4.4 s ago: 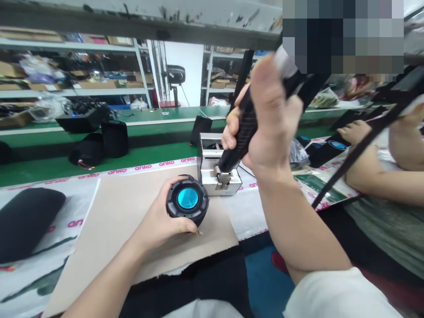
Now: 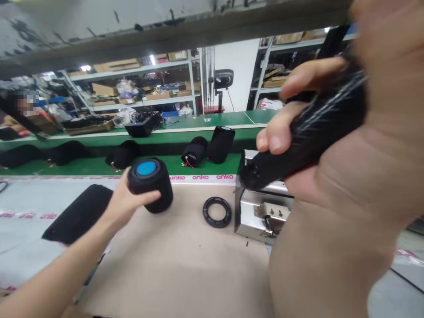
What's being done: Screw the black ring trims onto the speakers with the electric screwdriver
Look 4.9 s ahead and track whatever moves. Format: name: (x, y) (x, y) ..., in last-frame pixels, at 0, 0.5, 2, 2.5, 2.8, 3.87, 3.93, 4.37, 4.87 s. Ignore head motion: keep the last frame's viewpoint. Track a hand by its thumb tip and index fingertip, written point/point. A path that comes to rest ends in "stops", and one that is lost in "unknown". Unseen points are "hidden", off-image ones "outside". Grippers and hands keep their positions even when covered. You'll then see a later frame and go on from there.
black electric screwdriver: (318, 124) (223, 186) (175, 248) (163, 257) (205, 251) (213, 294) (203, 304) (188, 254) (183, 266)
black cylindrical speaker with blue end: (150, 184) (159, 215) (150, 248) (142, 270) (144, 271) (144, 267) (144, 268) (152, 266) (152, 265)
black ring trim: (217, 212) (217, 212) (188, 230) (178, 249) (206, 216) (242, 201) (229, 213) (186, 244) (187, 242)
left hand: (161, 189)/(147, 169) (171, 237)/(153, 191) (147, 302)/(156, 214) outside/(144, 205) (155, 308)/(138, 212) outside/(142, 214) outside/(143, 214) outside/(150, 217) outside/(153, 220)

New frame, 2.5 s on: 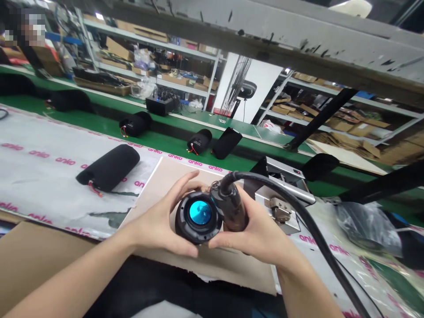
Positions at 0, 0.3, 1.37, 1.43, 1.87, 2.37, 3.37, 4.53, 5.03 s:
black electric screwdriver: (231, 208) (267, 208) (304, 217) (303, 219) (235, 214) (231, 220) hidden outside (401, 162)
black cylindrical speaker with blue end: (198, 217) (199, 218) (199, 216) (198, 217) (198, 219) (198, 217) (202, 218) (246, 228) (248, 229)
black ring trim: (200, 216) (227, 198) (266, 191) (254, 197) (203, 215) (203, 214) (191, 212) (223, 221) (226, 222)
left hand: (197, 252)/(198, 172) (205, 244)/(194, 176) (207, 251)/(194, 179) (206, 256)/(193, 179) (198, 271)/(192, 184) (204, 265)/(197, 187) (215, 231)/(203, 189) (261, 251)/(245, 201) (260, 252)/(250, 203)
right hand: (207, 245)/(208, 190) (231, 226)/(245, 182) (244, 220)/(276, 189) (239, 223)/(269, 192) (203, 237)/(215, 200) (201, 235)/(216, 201) unknown

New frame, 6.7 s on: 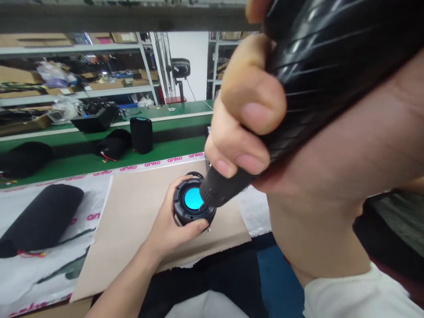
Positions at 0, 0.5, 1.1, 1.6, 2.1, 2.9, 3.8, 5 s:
black electric screwdriver: hidden hidden (330, 68) (299, 103) (277, 125) (267, 124) (261, 125) hidden

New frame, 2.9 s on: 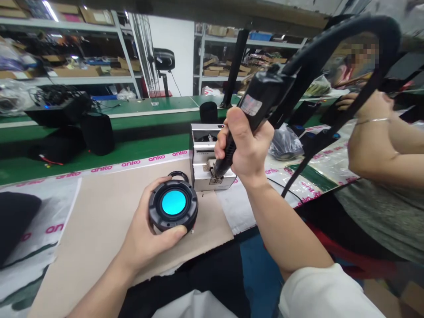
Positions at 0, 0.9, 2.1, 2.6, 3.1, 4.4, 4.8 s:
black electric screwdriver: (246, 122) (241, 123) hidden hidden (259, 114) hidden hidden
left hand: (189, 222)/(169, 179) (190, 223)/(170, 179) (190, 221)/(174, 180) (189, 220)/(178, 187) (188, 224)/(169, 180) (189, 231)/(174, 178) (188, 235)/(163, 181)

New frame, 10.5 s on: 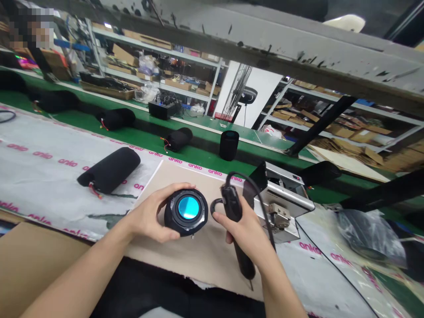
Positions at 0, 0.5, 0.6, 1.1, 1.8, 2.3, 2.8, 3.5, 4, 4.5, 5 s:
black electric screwdriver: (238, 231) (216, 232) (217, 233) (220, 233) (233, 222) (213, 209) (227, 214) (222, 210) (220, 206) (208, 196) (315, 216)
black ring trim: (219, 209) hidden hidden hidden (219, 208) (196, 207) (197, 208) (195, 210) (195, 208) (189, 207) (181, 204)
left hand: (179, 237)/(192, 186) (192, 238)/(175, 181) (194, 234)/(181, 184) (194, 229)/(181, 182) (198, 230)/(180, 182) (203, 238)/(184, 180) (204, 240)/(180, 178) (203, 240)/(180, 178) (203, 236)/(180, 176) (198, 243)/(182, 178) (195, 223)/(184, 184)
right hand: (214, 211)/(222, 196) (200, 211)/(206, 203) (203, 209)/(207, 203) (200, 216)/(208, 206) (220, 224)/(222, 198) (191, 221)/(206, 186) (199, 231)/(204, 184) (194, 232)/(205, 188) (193, 229)/(204, 190) (194, 226)/(194, 178) (291, 199)/(290, 191)

